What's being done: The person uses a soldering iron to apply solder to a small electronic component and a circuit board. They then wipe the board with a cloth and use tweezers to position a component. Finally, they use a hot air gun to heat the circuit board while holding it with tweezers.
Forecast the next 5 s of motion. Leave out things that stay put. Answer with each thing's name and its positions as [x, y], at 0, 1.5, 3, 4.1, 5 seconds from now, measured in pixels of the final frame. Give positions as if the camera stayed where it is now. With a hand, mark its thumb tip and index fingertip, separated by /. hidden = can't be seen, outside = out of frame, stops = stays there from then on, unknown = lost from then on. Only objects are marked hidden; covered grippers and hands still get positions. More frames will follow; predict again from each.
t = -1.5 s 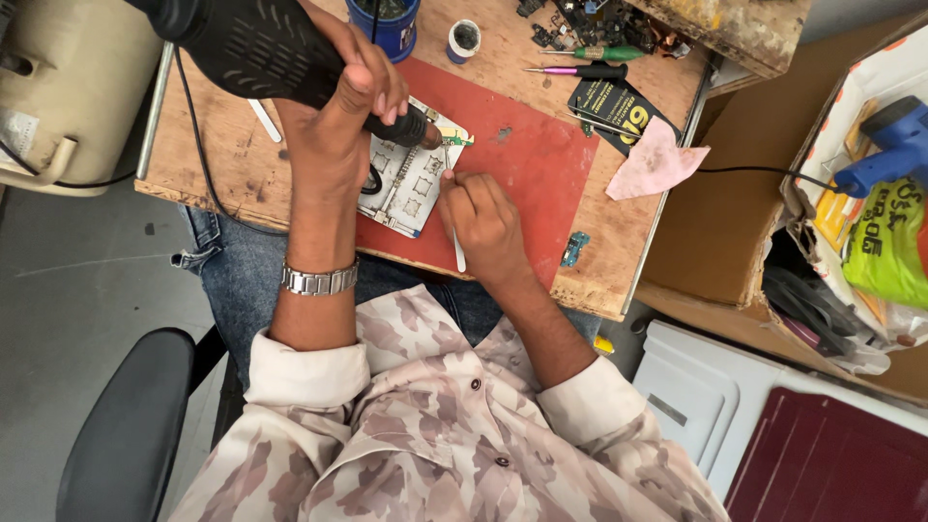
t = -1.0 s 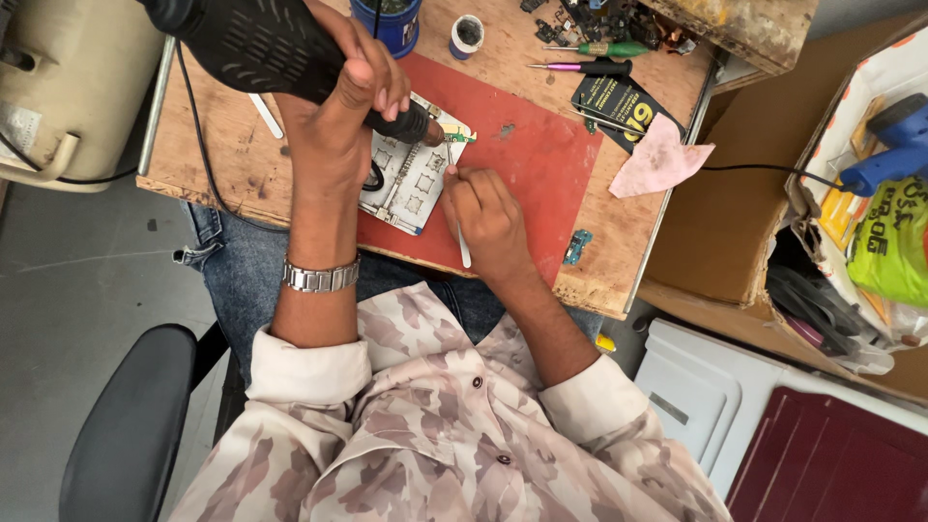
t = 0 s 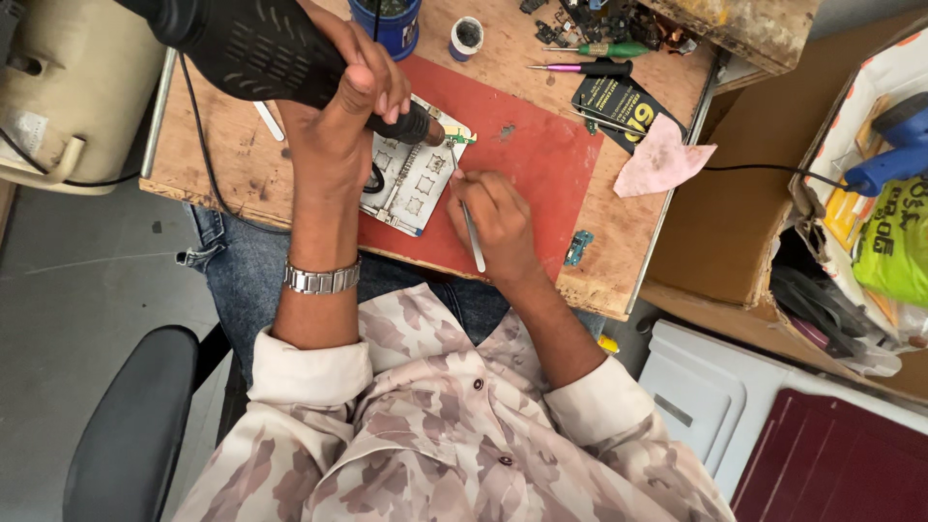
black hot air gun: [278, 55] [285, 56] [283, 54] [281, 47] [311, 35]
left hand: [367, 80]/[355, 63] [370, 79]/[356, 65] [371, 77]/[362, 64] [376, 78]/[362, 70] [394, 53]/[376, 47]

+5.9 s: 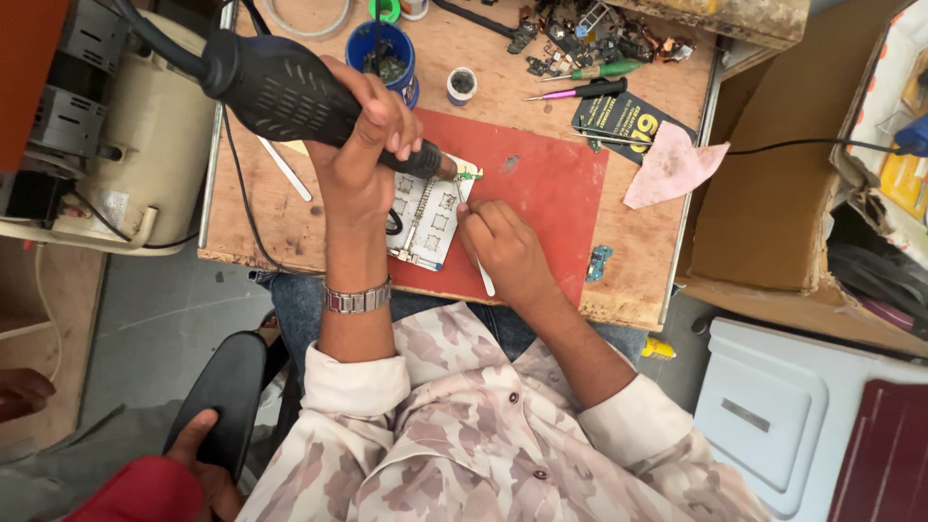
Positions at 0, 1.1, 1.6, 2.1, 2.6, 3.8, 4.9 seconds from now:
black hot air gun: [302, 99] [291, 119] [290, 123] stops
metal tweezers: [474, 241] [489, 253] [483, 216] [527, 218] [524, 209] [520, 217] [518, 218]
tiny metal electronic component: hidden hidden hidden [507, 161] [503, 171] [486, 184] [486, 184]
left hand: [381, 105]/[369, 109] [368, 121]/[360, 128] stops
right hand: [461, 216]/[469, 224] [496, 247]/[505, 224] [486, 226]/[489, 214] [530, 229]/[529, 208] [529, 221]/[519, 198] [523, 231]/[517, 204] [521, 228]/[512, 204]

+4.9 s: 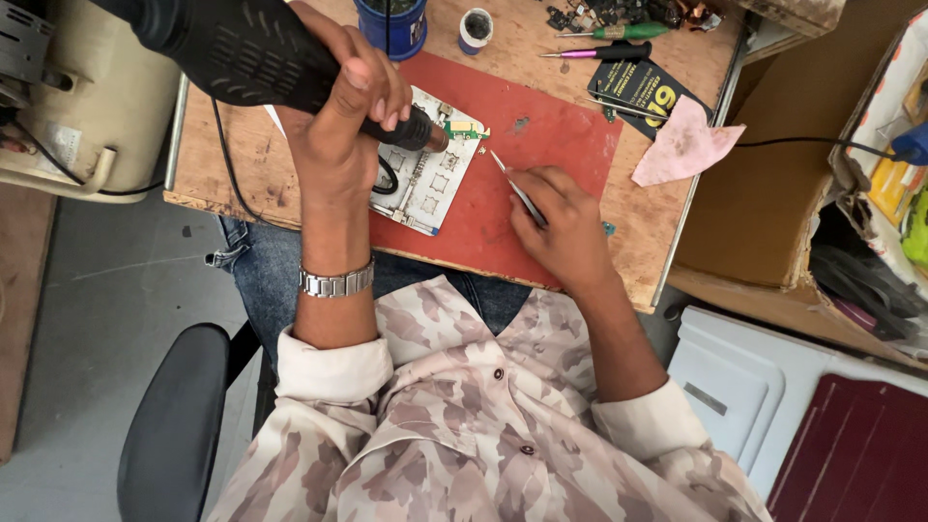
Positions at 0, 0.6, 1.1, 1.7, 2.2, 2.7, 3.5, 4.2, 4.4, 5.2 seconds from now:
metal tweezers: [516, 188] [508, 187] [508, 183] [507, 181] [508, 190] [496, 183] [492, 185] [481, 192] stops
left hand: [362, 66]/[353, 77] [367, 73]/[354, 70] [368, 80]/[356, 78] [367, 79]/[355, 77] [368, 75]/[353, 77] [376, 75]/[357, 74] [374, 73]/[360, 80] [373, 102]/[356, 66] [369, 104]/[354, 66] [367, 116]/[359, 68]
right hand: [518, 200]/[511, 173] [512, 199]/[503, 172] [510, 196]/[500, 169] [511, 200]/[502, 171] [504, 209]/[503, 181] [491, 200]/[491, 176] [486, 202]/[487, 179] [476, 199]/[476, 177] [475, 202]/[477, 180] [475, 199]/[482, 192]

